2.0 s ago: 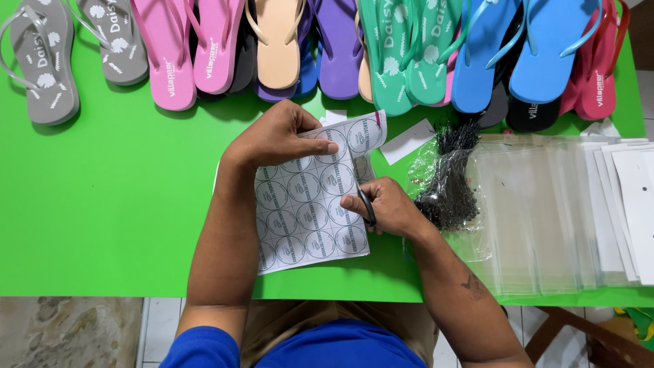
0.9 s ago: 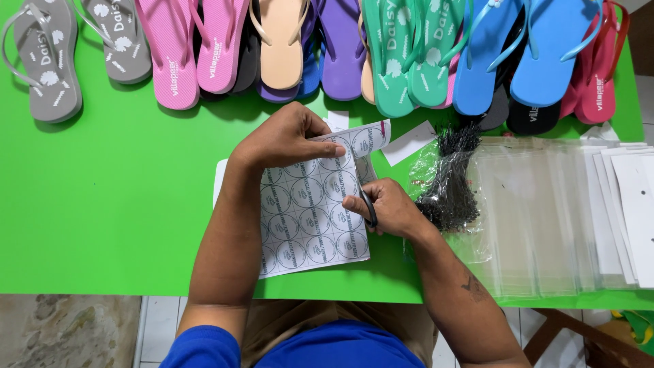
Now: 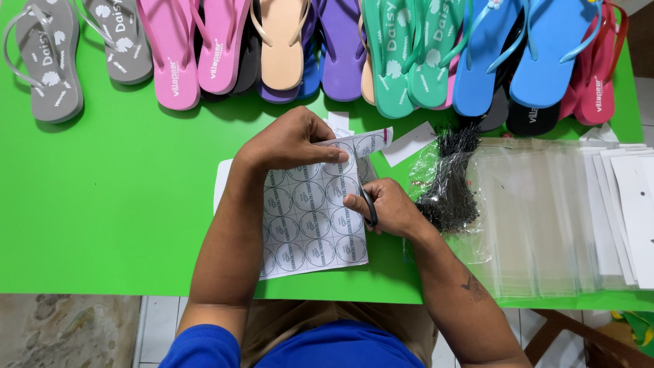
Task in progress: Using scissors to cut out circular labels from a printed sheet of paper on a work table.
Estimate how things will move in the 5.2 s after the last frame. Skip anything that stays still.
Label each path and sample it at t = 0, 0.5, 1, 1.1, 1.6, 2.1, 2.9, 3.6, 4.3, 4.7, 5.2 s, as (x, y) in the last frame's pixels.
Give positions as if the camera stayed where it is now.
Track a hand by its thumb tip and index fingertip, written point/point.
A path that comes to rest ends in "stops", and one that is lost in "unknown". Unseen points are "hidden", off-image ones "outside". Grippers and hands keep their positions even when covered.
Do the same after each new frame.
black-handled scissors: (366, 199) (365, 198) (366, 198) (366, 198) (364, 196) (364, 195) (361, 189) (378, 180) (434, 161) (469, 157) (464, 153)
printed sheet of circular labels: (309, 211) (310, 211) (309, 215) (308, 215) (308, 215) (306, 217) (253, 200) stops
strip of circular labels: hidden hidden hidden hidden hidden hidden (347, 138) (351, 133) (376, 189) (403, 150) (396, 143)
left hand: (336, 157)/(334, 159) (336, 155)/(334, 156) (345, 160)/(344, 163) (345, 161)/(345, 165) (343, 161)/(343, 164) (342, 164)/(341, 167) (273, 109)/(266, 93) (336, 100)/(333, 98) (386, 145)/(377, 148) (423, 240)/(404, 240) (411, 158)/(397, 154)
right hand: (339, 197)/(365, 219) (340, 196)/(365, 219) (340, 197)/(365, 217) (340, 197)/(365, 217) (339, 197)/(366, 219) (340, 197)/(366, 219) (340, 191)/(354, 215) (354, 184)/(355, 176) (396, 151)/(430, 137) (442, 138)/(471, 142) (431, 140)/(461, 139)

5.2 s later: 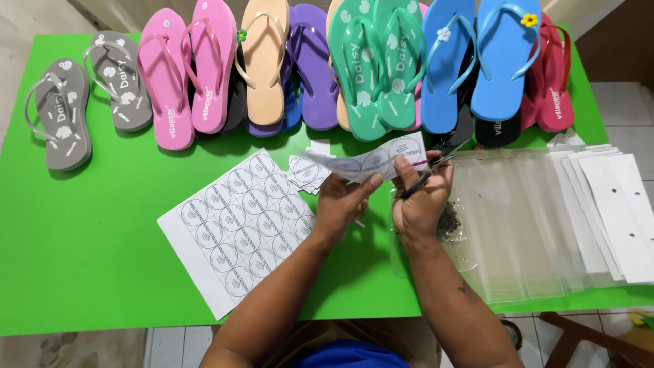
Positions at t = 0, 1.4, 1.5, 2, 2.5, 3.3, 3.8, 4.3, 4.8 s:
black-handled scissors: (433, 167) (355, 206) (359, 204) (361, 200) stops
strip of circular labels: (370, 163) (312, 156) (318, 158) (325, 160) stops
left hand: (383, 175)/(373, 173) (334, 160)/(330, 159) (338, 162)/(334, 162) (346, 165)/(344, 169) stops
right hand: (401, 157)/(430, 154) (338, 209)/(348, 227) (341, 205)/(349, 223) (342, 198)/(349, 224) stops

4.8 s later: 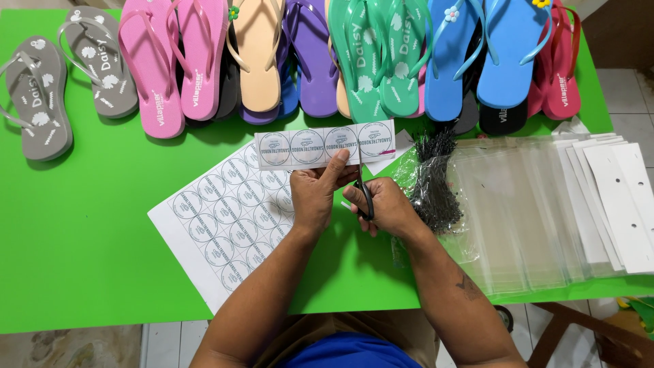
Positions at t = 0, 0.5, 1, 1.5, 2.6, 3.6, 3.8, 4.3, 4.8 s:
black-handled scissors: (362, 186) (366, 184) (367, 184) (368, 183) (372, 180) (402, 159) (407, 159) (420, 154) (422, 157)
strip of circular labels: (325, 144) (329, 147) (331, 147) (332, 147) (333, 148) (323, 151) (327, 150) (339, 139) (339, 140)
left hand: (346, 154)/(345, 154) (350, 156)/(348, 157) (351, 156)/(349, 156) (353, 157)/(351, 158) (357, 159)/(355, 161) (365, 154)/(354, 151) (347, 147)/(342, 149) stops
right hand: (340, 187)/(355, 213) (344, 183)/(357, 210) (345, 183)/(359, 210) (347, 182)/(360, 209) (351, 175)/(359, 206) (366, 164)/(382, 151) (370, 162)/(391, 145) (381, 156)/(404, 141) (382, 154)/(406, 140)

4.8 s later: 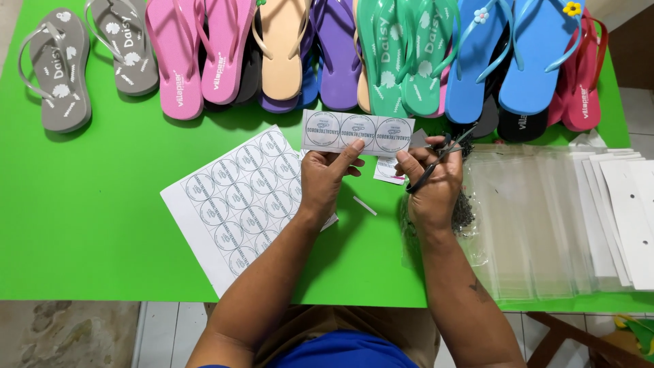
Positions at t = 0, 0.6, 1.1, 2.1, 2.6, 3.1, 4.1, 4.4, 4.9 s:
black-handled scissors: (439, 157) (419, 162) (446, 154) (425, 162) (377, 190) (377, 186) stops
strip of circular labels: (358, 134) (345, 133) (375, 157) (351, 150) (320, 135) (331, 138) stops
left hand: (363, 143)/(357, 145) (348, 135)/(344, 139) (353, 154)/(356, 162) (385, 165)/(380, 171) (359, 143)/(359, 148) (367, 146)/(367, 150) stops
right hand: (399, 152)/(424, 139) (392, 157)/(408, 143) (414, 148)/(439, 139) (397, 158)/(420, 143) (363, 184)/(358, 207) (362, 183)/(361, 207) (361, 177)/(363, 208) (358, 179)/(364, 210) (356, 180)/(366, 211)

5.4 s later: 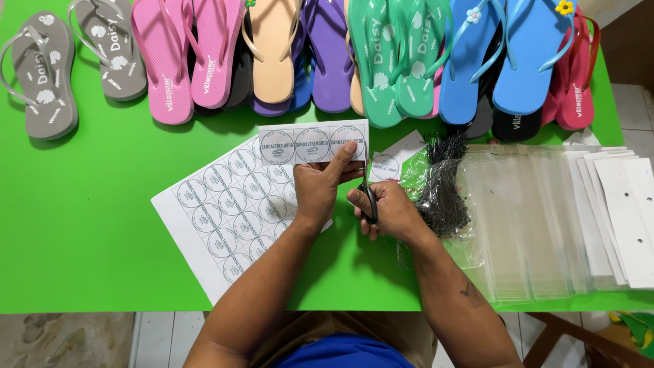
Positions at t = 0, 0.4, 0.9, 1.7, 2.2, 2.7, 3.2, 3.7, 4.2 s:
strip of circular labels: (313, 142) (319, 145) (318, 144) (317, 144) (322, 146) (321, 145) (327, 146) stops
left hand: (354, 149)/(351, 150) (360, 150)/(355, 151) (359, 150)/(354, 151) (358, 150)/(354, 152) (363, 152)/(358, 157) (363, 151)/(359, 156) (365, 154)/(361, 156) (363, 151)/(361, 157) (365, 156)/(362, 158)
right hand: (344, 189)/(357, 216) (350, 184)/(356, 211) (349, 183)/(357, 212) (345, 185)/(358, 212) (351, 179)/(359, 210) (350, 180)/(359, 210) (354, 176)/(359, 207) stops

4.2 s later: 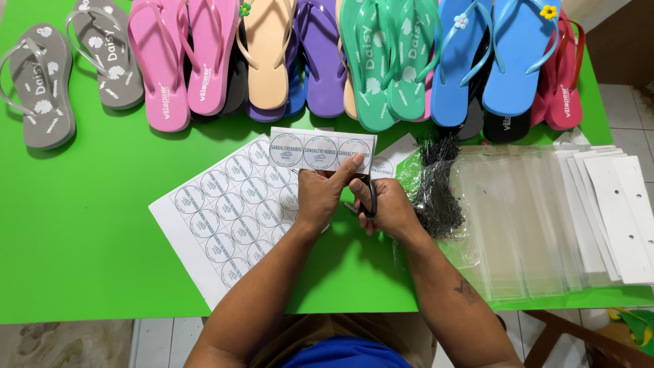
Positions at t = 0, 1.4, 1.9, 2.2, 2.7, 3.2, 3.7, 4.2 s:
black-handled scissors: (370, 182) (402, 168) (407, 166) (372, 182) (357, 201) stops
strip of circular labels: (322, 150) (330, 149) (356, 132) (328, 125) (327, 136) (334, 139) stops
left hand: (359, 159)/(356, 162) (370, 167)/(361, 168) (366, 163)/(360, 164) (332, 138)/(331, 145) (331, 139)/(326, 150) (339, 143)/(333, 154) stops
right hand: (350, 177)/(355, 208) (372, 161)/(377, 162) (374, 163)/(398, 147) (354, 181)/(354, 187) (340, 202)/(345, 224) (338, 199)/(347, 223) stops

